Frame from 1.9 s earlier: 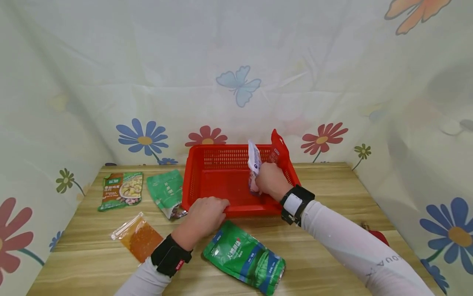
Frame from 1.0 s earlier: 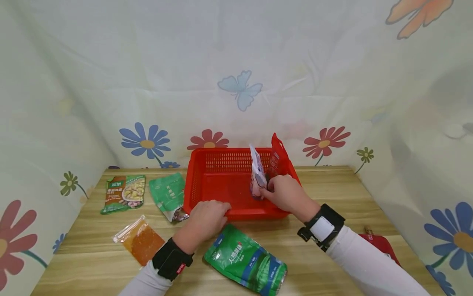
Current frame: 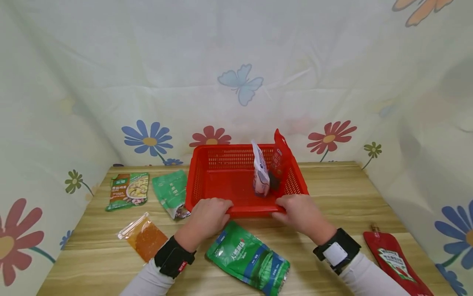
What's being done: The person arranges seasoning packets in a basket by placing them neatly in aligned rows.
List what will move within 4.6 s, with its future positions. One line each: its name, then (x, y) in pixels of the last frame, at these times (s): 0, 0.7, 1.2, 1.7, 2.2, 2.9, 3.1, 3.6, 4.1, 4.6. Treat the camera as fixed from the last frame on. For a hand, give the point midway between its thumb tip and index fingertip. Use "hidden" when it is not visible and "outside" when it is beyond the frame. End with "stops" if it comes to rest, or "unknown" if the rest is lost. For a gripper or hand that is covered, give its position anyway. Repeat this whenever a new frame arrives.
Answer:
left hand: (234, 212) (238, 226) (223, 230) (229, 229) (234, 236) (239, 241) (240, 242) (242, 242) (249, 236) (256, 237)

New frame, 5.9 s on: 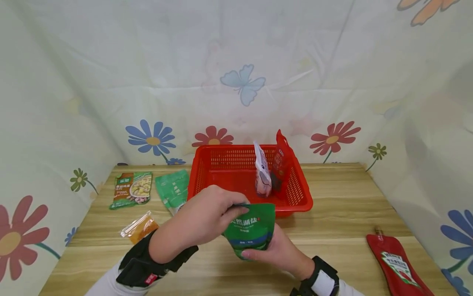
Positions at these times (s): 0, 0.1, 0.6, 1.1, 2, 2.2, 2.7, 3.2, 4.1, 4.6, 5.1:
green salt pouch with blue band: (250, 230) (250, 230) (249, 222) (253, 197) (245, 188) (243, 190) (240, 188) (240, 194) (239, 173) (241, 173) (245, 172)
left hand: (252, 211) (252, 211) (249, 193) (241, 183) (265, 194) (265, 194) (251, 191) (246, 193) (247, 164) (248, 163) (252, 161)
right hand: (248, 227) (248, 227) (247, 222) (248, 207) (241, 211) (237, 211) (236, 213) (248, 215) (275, 211) stops

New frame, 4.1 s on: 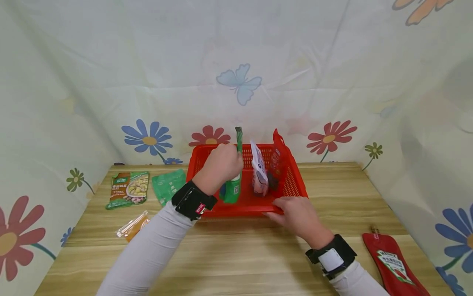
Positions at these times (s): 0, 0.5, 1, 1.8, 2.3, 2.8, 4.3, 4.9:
green salt pouch with blue band: (236, 173) (237, 172) (242, 172) (246, 170) (248, 170) (248, 171) stops
left hand: (244, 163) (245, 163) (249, 161) (253, 162) (256, 169) (256, 177) (172, 197) (177, 193)

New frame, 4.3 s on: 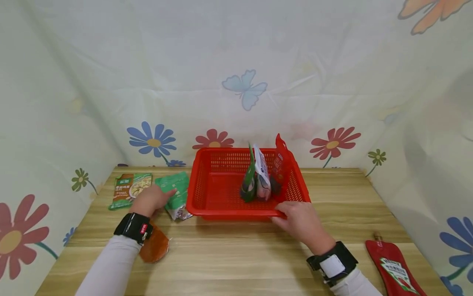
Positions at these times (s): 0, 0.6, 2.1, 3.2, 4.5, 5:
light green salt pouch: (176, 196) (176, 194) (170, 186) (228, 191) (255, 191) (246, 182)
left hand: (175, 199) (180, 195) (173, 190) (229, 193) (234, 188) (263, 189)
right hand: (274, 213) (274, 212) (273, 213) (244, 190) (254, 183) (247, 189)

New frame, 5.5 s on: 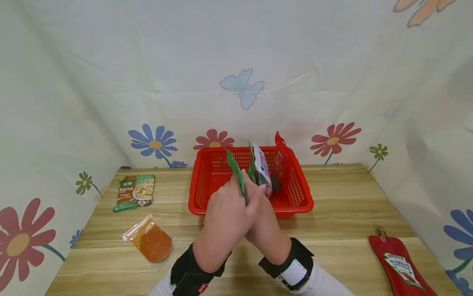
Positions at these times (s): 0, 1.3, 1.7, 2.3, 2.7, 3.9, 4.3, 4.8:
light green salt pouch: (239, 177) (228, 181) (230, 175) (231, 172) (235, 172) (234, 176) stops
left hand: (259, 187) (235, 167) (235, 162) (238, 162) (242, 163) (243, 175) (241, 190) (234, 209)
right hand: (239, 190) (267, 212) (276, 211) stops

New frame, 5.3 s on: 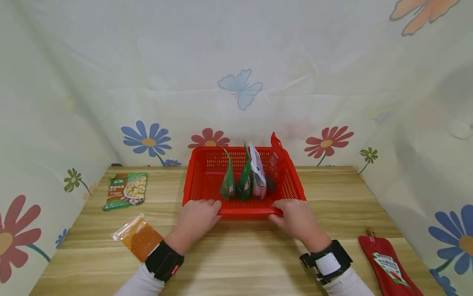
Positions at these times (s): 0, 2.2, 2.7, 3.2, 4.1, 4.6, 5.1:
red Heinz ketchup pouch: (388, 266) hidden hidden hidden (302, 212) (283, 210) (266, 213)
left hand: (222, 213) (222, 213) (223, 212) (223, 212) (225, 212) (233, 212) (262, 208)

